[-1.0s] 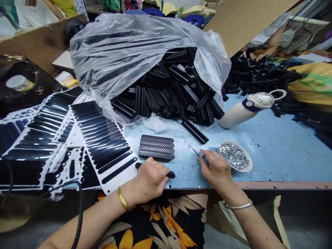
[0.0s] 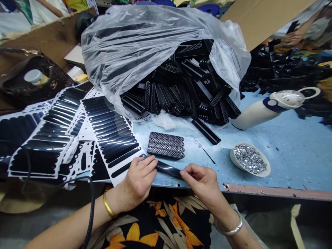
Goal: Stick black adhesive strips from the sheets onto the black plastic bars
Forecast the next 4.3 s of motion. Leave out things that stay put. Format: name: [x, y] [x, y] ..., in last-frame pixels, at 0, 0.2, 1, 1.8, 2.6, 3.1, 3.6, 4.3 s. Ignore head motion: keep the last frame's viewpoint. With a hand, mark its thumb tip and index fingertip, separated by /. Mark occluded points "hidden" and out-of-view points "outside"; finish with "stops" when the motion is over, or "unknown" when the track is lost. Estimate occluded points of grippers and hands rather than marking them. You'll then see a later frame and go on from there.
white sheet of black adhesive strips: [113, 137] [113, 137] [113, 137] [113, 137] [113, 137] [113, 137] [116, 143] [116, 143]
left hand: [150, 175]/[160, 174] [151, 177]/[160, 176] [148, 179]/[159, 179] [148, 179]/[158, 179] [150, 182]/[158, 180] [164, 189]/[173, 182] [134, 165]/[137, 160] [157, 158]/[148, 162]
right hand: [180, 170]/[184, 179] [181, 168]/[187, 179] [183, 167]/[189, 179] [183, 167]/[189, 179] [179, 168]/[177, 169] [178, 168]/[177, 172] [178, 168]/[178, 171] [175, 163]/[180, 177]

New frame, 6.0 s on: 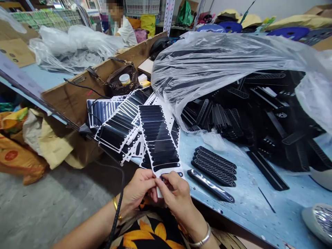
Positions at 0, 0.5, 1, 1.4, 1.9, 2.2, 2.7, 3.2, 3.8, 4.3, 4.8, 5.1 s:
black adhesive strip: [170, 176] [255, 187] [219, 187] [231, 178] [225, 176] [247, 185] [234, 182] [217, 173] [217, 175] stops
left hand: [163, 181]/[162, 187] [151, 173]/[146, 170] [213, 173]/[199, 179] [220, 163]/[208, 167] [221, 165]/[209, 169] [203, 165]/[199, 161] [197, 172]/[193, 167] [199, 167]/[198, 167] [196, 167]/[201, 166] stops
right hand: [157, 177]/[157, 181] [291, 207]/[284, 198] [247, 205]/[239, 200] [263, 192]/[260, 183] [246, 186]/[237, 180] [255, 194]/[252, 191] [245, 191]/[242, 188] [233, 181]/[229, 181] [230, 180]/[224, 177] stops

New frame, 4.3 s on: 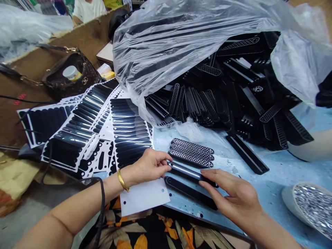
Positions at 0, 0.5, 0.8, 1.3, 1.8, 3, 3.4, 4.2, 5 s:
left hand: [170, 168]/[175, 165] [170, 169]/[175, 165] [170, 169]/[175, 164] [171, 168]/[174, 164] [172, 165]/[172, 165] [175, 161]/[173, 167] stops
right hand: [205, 178]/[198, 176] [204, 177]/[200, 178] [204, 177]/[200, 178] [204, 177]/[199, 180] [204, 177]/[200, 178] [203, 178]/[199, 178] [204, 183]/[199, 180] [205, 187]/[198, 179] [206, 190]/[199, 179]

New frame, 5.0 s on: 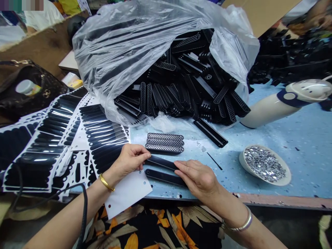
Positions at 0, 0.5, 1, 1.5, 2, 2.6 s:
left hand: [151, 154]/[150, 159] [151, 155]/[150, 158] [151, 154]/[149, 158] [150, 154]/[149, 158] [151, 155]/[151, 158] [90, 192]/[90, 202]
right hand: [178, 171]/[171, 164] [181, 170]/[176, 164] [178, 167]/[181, 166] [186, 158]/[185, 163] [162, 158]/[169, 163] [138, 196]/[135, 196]

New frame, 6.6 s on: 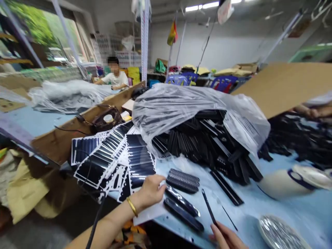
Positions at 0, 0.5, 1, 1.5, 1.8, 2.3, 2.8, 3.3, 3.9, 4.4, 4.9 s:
black plastic bar with glossy strip: [183, 215] [178, 215] [175, 215] stops
black adhesive strip: [183, 201] [182, 204] [177, 207] stops
black plastic lattice bar: [183, 202] [182, 206] [177, 208] stops
black adhesive strip: hidden [201, 205] [200, 202] [185, 191] [183, 190] [180, 188] [180, 189] stops
black plastic lattice bar: [182, 185] [182, 185] [182, 185] [182, 188] [182, 192] stops
left hand: [165, 186]/[167, 184] [172, 210]/[173, 191] [170, 211]/[170, 197] [167, 187]/[169, 187] [167, 188]/[171, 183] [168, 188]/[170, 185] [167, 188]/[170, 186] [168, 187]/[171, 185] [167, 181]/[169, 185] [167, 182]/[168, 185] [168, 184]/[169, 188]

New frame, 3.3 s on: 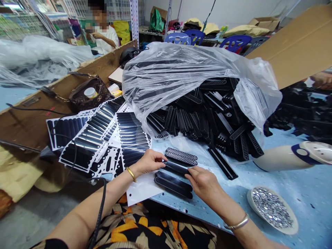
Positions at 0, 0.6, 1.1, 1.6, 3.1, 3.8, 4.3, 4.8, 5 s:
right hand: [187, 173]/[187, 178] [187, 173]/[188, 178] [187, 173]/[187, 178] [187, 173]/[187, 178] [188, 175]/[185, 174] [187, 175]/[185, 174] [188, 176]/[184, 172] [200, 177]/[196, 172] [206, 181]/[202, 180]

